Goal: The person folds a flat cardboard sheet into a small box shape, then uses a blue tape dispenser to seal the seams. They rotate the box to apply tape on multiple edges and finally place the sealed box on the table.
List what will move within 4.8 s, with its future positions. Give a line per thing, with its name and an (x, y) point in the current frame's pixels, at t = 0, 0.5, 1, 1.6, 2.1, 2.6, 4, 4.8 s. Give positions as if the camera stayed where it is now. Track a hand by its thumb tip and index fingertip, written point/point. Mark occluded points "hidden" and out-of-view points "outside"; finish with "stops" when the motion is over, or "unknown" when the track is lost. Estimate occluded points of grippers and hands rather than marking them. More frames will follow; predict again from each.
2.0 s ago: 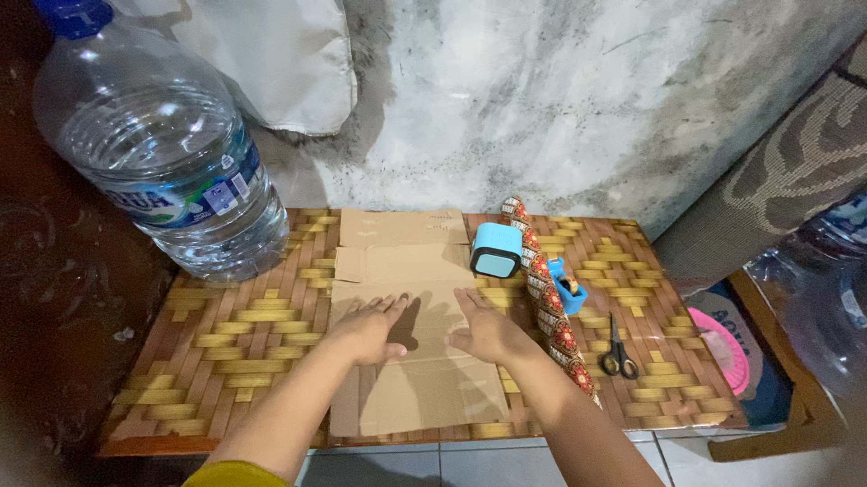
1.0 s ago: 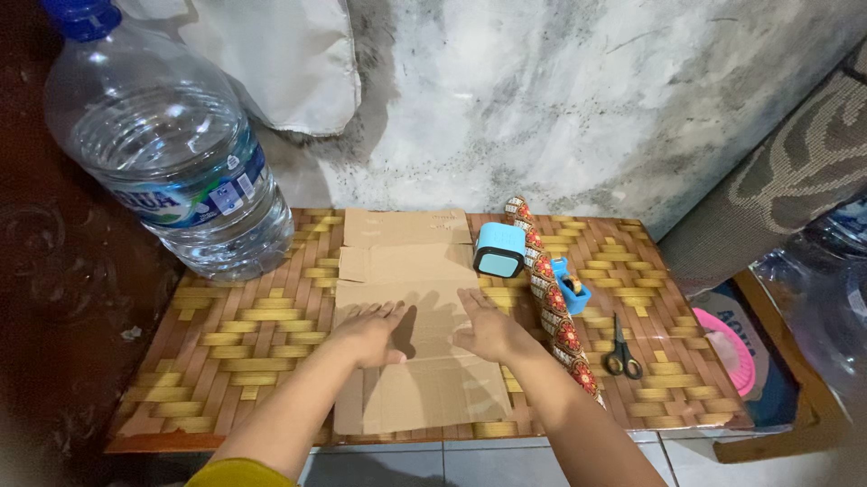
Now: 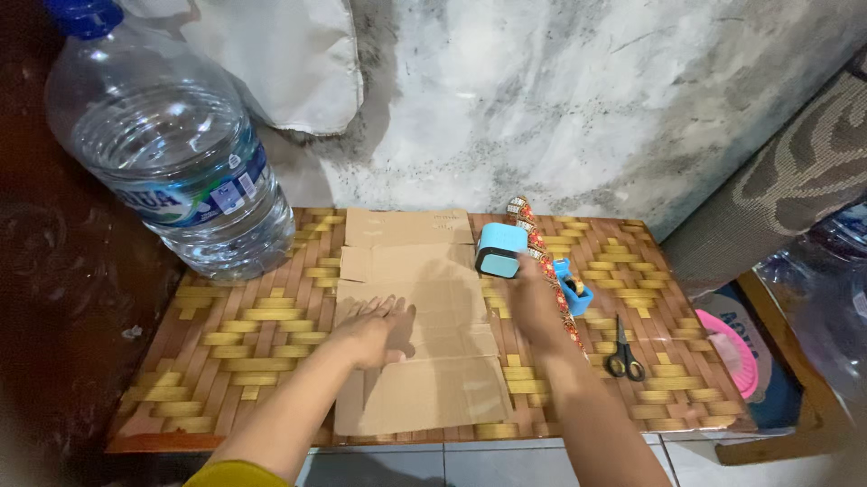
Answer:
brown cardboard box: (416, 321) (416, 321) (416, 321) (416, 321) (416, 321) (416, 321) (416, 321) (412, 297)
blue tape dispenser: (573, 288) (565, 282) (486, 284) (402, 275) (408, 281) (398, 274) (557, 244) (572, 276)
left hand: (399, 359)/(399, 301) (399, 350)/(398, 297) (430, 282)/(466, 308) (389, 289)/(414, 261) (391, 289)/(419, 267) (372, 279)/(414, 251) (421, 271)/(441, 279) (406, 400)/(436, 361)
right hand: (521, 261)/(502, 268) (562, 299)/(593, 275) (520, 307)/(522, 235) (443, 373)/(449, 310) (469, 317)/(472, 305) (433, 358)/(439, 342) (566, 274)/(568, 260) (590, 271)/(645, 249)

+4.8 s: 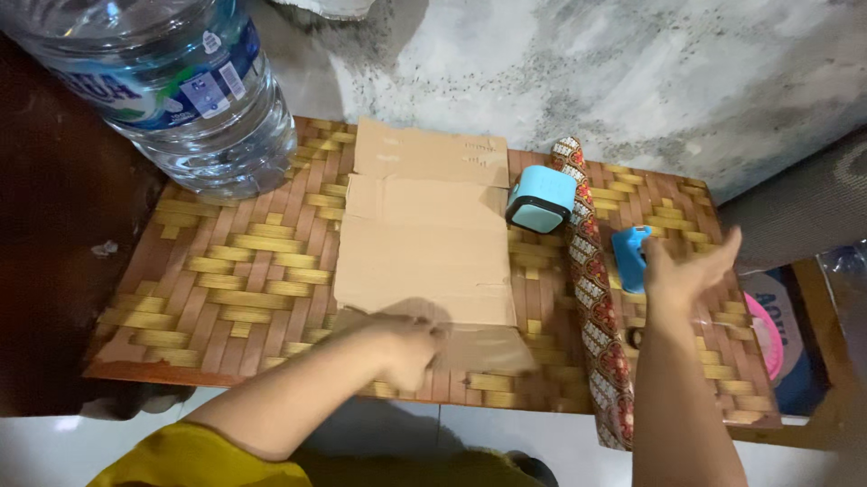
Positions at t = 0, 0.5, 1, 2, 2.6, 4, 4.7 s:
brown cardboard box: (427, 250) (416, 248) (386, 241) (369, 263) (365, 269) (384, 255) (398, 267)
left hand: (408, 368)/(446, 326) (371, 301)/(379, 306) (278, 260)/(310, 266) (345, 250)/(361, 207) (362, 270)/(358, 211) (402, 294)/(405, 218) (389, 311)/(425, 249)
right hand: (642, 242)/(722, 226) (442, 347)/(440, 320) (472, 240)/(472, 242) (439, 282)/(438, 249) (438, 308)/(423, 290) (394, 364)/(375, 317) (472, 284)/(485, 241)

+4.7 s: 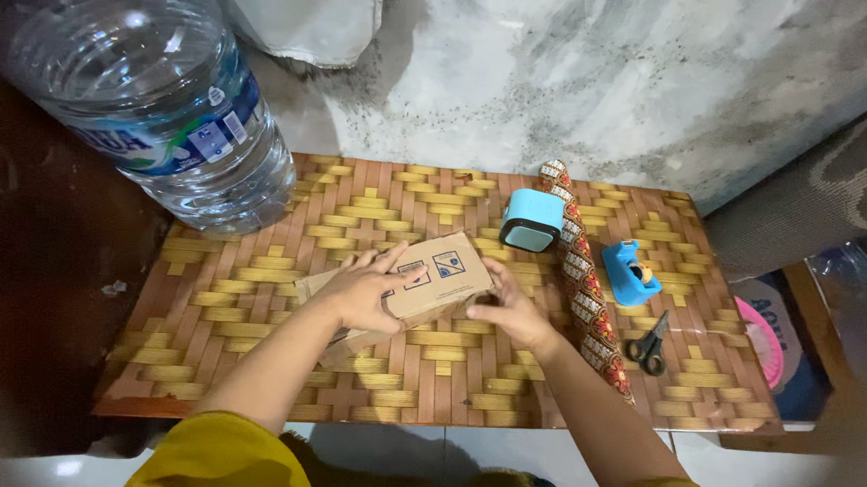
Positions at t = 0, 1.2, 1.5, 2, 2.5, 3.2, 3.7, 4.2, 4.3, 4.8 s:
brown cardboard box: (400, 291) (401, 287) (406, 286) (403, 288) (402, 287) (400, 286) (424, 274) stops
left hand: (392, 334)/(425, 273) (396, 340)/(417, 274) (399, 342)/(418, 276) (397, 343)/(415, 273) (393, 349)/(411, 278) (404, 343)/(410, 272) (423, 329)/(434, 263) stops
right hand: (472, 305)/(483, 262) (469, 272)/(478, 249) (514, 250)/(527, 238) (625, 290)/(655, 259) (631, 286)/(647, 272) (621, 292)/(611, 290) (631, 280)/(630, 289) (646, 282)/(639, 287) (651, 283)/(640, 292) (654, 288)/(648, 290)

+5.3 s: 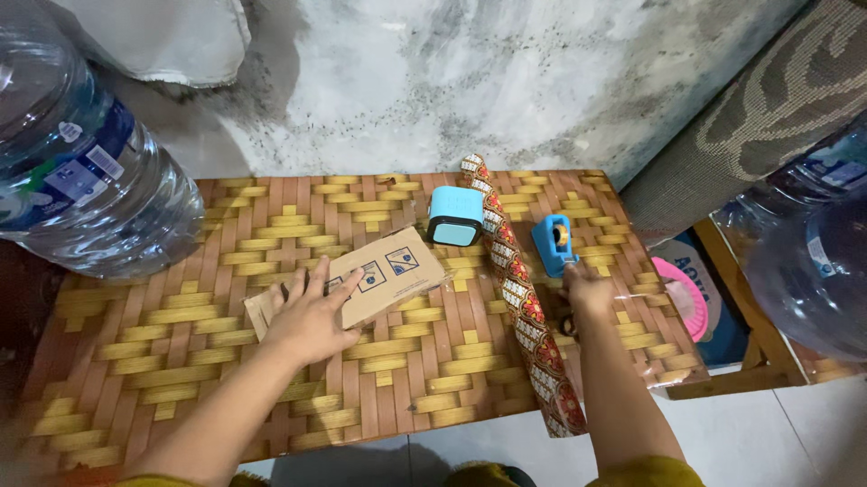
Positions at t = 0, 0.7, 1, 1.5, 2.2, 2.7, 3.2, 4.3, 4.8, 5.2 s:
left hand: (355, 337)/(359, 272) (357, 339)/(358, 270) (352, 338)/(357, 267) (363, 330)/(355, 267) (364, 328)/(358, 267) (365, 327)/(357, 266) (364, 326)/(355, 266) (315, 359)/(319, 275) (309, 354)/(321, 286) (310, 355)/(320, 288)
right hand: (568, 264)/(569, 271) (566, 263)/(581, 273) (570, 285)/(575, 289) (408, 303)/(416, 313) (406, 295)/(409, 301) (395, 282)/(404, 292) (402, 297)/(403, 307) (601, 249)/(594, 266) (572, 242)/(567, 260) (573, 244)/(561, 242)

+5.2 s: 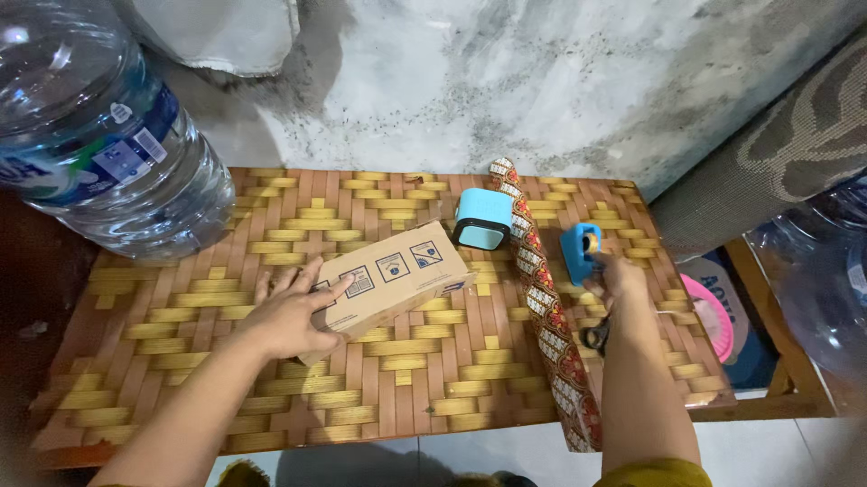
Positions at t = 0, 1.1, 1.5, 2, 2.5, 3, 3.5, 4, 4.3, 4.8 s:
brown cardboard box: (373, 283) (372, 283) (375, 284) (370, 284) (372, 277) (373, 277) (346, 205) (426, 235) (435, 243) (450, 270)
left hand: (339, 348)/(351, 282) (341, 344)/(351, 279) (339, 343)/(356, 279) (336, 345)/(355, 277) (340, 344)/(354, 275) (344, 341)/(355, 274) (327, 306)/(270, 222) (386, 279)/(320, 180) (424, 276)/(346, 165) (424, 334)/(380, 220)
right hand: (602, 255)/(589, 252) (597, 274)/(600, 283) (596, 271)/(594, 277) (563, 253)/(556, 241) (393, 306)/(407, 301) (388, 300)/(405, 312) (419, 282)/(450, 251) (434, 294)/(500, 173) (457, 273)/(580, 180) (422, 363)/(452, 237)

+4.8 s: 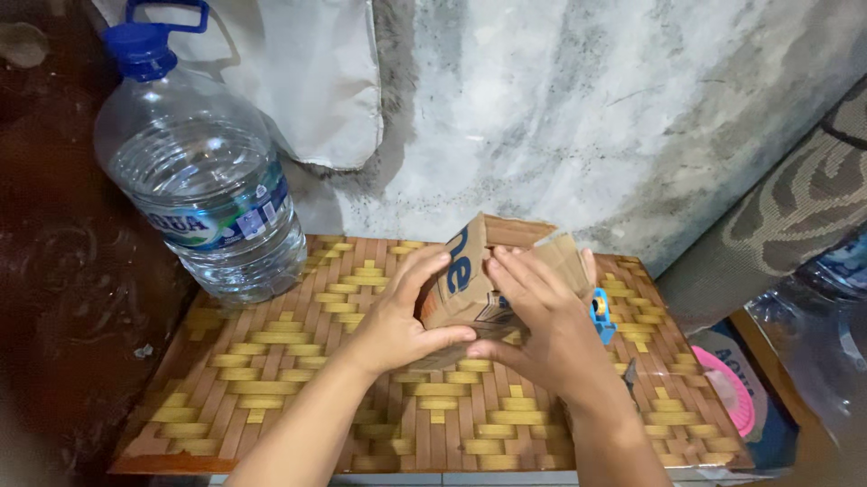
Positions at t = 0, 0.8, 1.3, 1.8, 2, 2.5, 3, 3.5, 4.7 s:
brown cardboard box: (490, 288) (488, 260) (497, 291) (479, 287) (469, 301) (485, 315) (496, 306) (496, 318) (489, 311)
left hand: (469, 339)/(446, 255) (458, 325)/(418, 249) (481, 356)/(469, 281) (481, 331)/(445, 236) (468, 335)/(451, 248) (458, 314)/(465, 260) (459, 334)/(431, 244) (469, 349)/(473, 303) (439, 332)/(466, 268)
right hand: (471, 352)/(493, 264) (496, 317)/(601, 251) (523, 289)/(545, 249) (476, 328)/(509, 266) (484, 324)/(499, 282) (526, 317)/(522, 306) (523, 340)/(600, 253) (509, 383)/(532, 331) (485, 339)/(519, 310)

